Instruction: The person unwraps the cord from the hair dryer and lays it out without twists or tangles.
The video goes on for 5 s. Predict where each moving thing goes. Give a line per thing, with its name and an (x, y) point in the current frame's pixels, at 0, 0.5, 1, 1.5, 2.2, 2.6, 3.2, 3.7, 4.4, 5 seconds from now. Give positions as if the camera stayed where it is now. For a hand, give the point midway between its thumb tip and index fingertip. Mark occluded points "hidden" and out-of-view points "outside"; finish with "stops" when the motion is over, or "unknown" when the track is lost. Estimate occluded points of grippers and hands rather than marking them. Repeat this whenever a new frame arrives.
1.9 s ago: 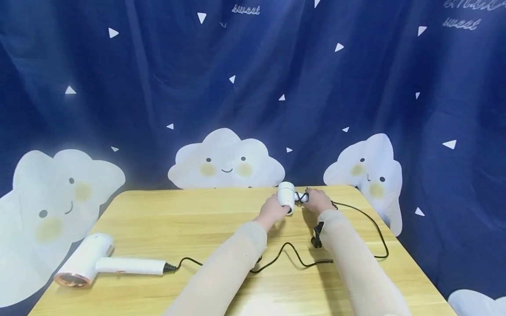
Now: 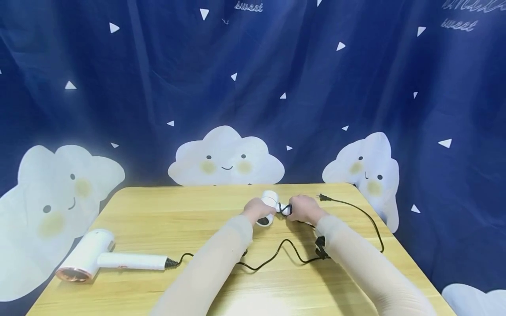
white hair dryer: (270, 205) (264, 204) (253, 202) (246, 202) (235, 200) (229, 198) (227, 199) (223, 200) (218, 199) (217, 200)
black power cord: (284, 210) (280, 208) (271, 205) (266, 203) (255, 198) (252, 196) (253, 199) (250, 198) stops
left hand: (267, 213) (262, 213) (253, 211) (247, 210) (234, 209) (230, 208) (228, 209) (223, 209) (218, 208) (217, 208)
right hand: (291, 216) (287, 214) (279, 211) (274, 207) (260, 205) (254, 197) (260, 193) (268, 194) (272, 202) (267, 195)

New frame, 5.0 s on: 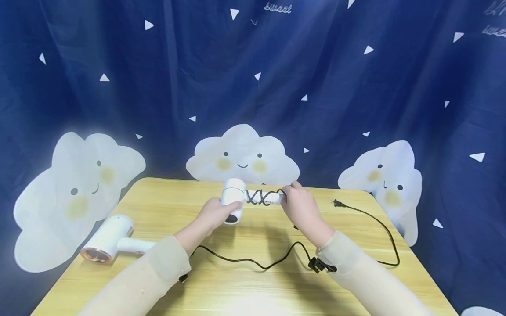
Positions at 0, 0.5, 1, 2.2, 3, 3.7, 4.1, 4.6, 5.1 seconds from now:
white hair dryer: (234, 197) (233, 199) (232, 199) (225, 196) stops
black power cord: (263, 197) (263, 197) (263, 198) (257, 196) (253, 199) (252, 195) (253, 192) (251, 189) (247, 190)
left hand: (233, 205) (233, 207) (231, 206) (224, 205) stops
right hand: (284, 196) (284, 185) (282, 181) (284, 214) (284, 216) (286, 183) (287, 173) (285, 167) (282, 174)

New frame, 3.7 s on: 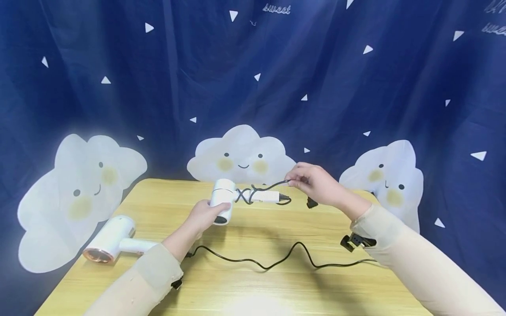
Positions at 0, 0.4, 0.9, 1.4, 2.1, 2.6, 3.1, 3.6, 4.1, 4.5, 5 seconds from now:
white hair dryer: (225, 198) (224, 199) (225, 199) (224, 199) (220, 196) stops
black power cord: (252, 195) (253, 192) (251, 190) (247, 190) (244, 195) (239, 202) (232, 205) (238, 201) (247, 189) (249, 185) (251, 184)
right hand: (286, 183) (287, 174) (285, 167) (282, 174) (282, 195) (279, 209) (279, 213) (278, 183) (277, 148) (283, 135) (280, 154)

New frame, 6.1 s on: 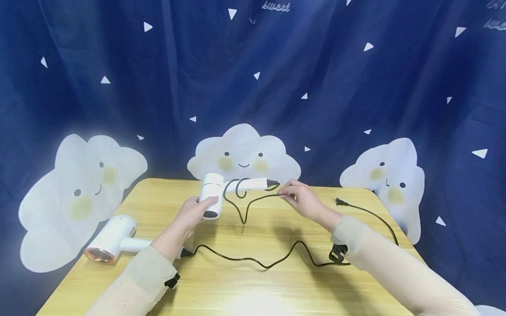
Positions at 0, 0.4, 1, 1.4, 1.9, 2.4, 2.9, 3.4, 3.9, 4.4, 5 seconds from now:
black power cord: (239, 210) (237, 214) (241, 215) (254, 198) (255, 188) (259, 179) (265, 184) (271, 196) (276, 208) (274, 217) (274, 219)
right hand: (278, 196) (275, 205) (273, 183) (275, 150) (280, 133) (296, 128) (308, 146) (312, 169) (319, 189) (321, 201) (320, 214)

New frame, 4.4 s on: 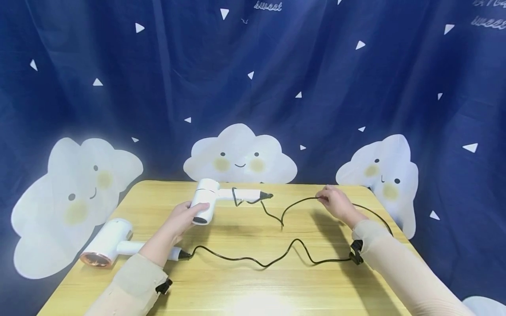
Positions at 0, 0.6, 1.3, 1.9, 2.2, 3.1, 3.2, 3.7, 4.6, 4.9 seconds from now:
black power cord: (271, 216) (271, 219) (273, 226) stops
right hand: (317, 199) (316, 212) (318, 221) (319, 222) (317, 221) (301, 213) (298, 212) (279, 210) (259, 210) (257, 213)

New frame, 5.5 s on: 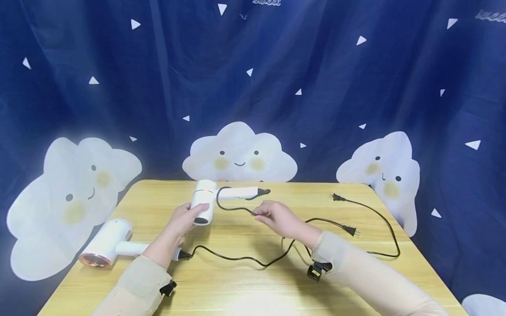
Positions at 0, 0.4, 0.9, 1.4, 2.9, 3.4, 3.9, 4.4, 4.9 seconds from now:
white hair dryer: (205, 199) (204, 200) (205, 202) (207, 203) (196, 196) (189, 197) (181, 199) (171, 201) (163, 203)
black power cord: (263, 216) (261, 201) (266, 186) (267, 178) (263, 211) (268, 206) (277, 197) (287, 190) (295, 188)
left hand: (204, 206) (204, 207) (204, 208) (205, 209) (194, 202) (188, 203) (179, 206) (171, 208) (163, 210)
right hand: (252, 217) (255, 203) (262, 189) (268, 183) (268, 213) (276, 206) (286, 198) (300, 189) (319, 188)

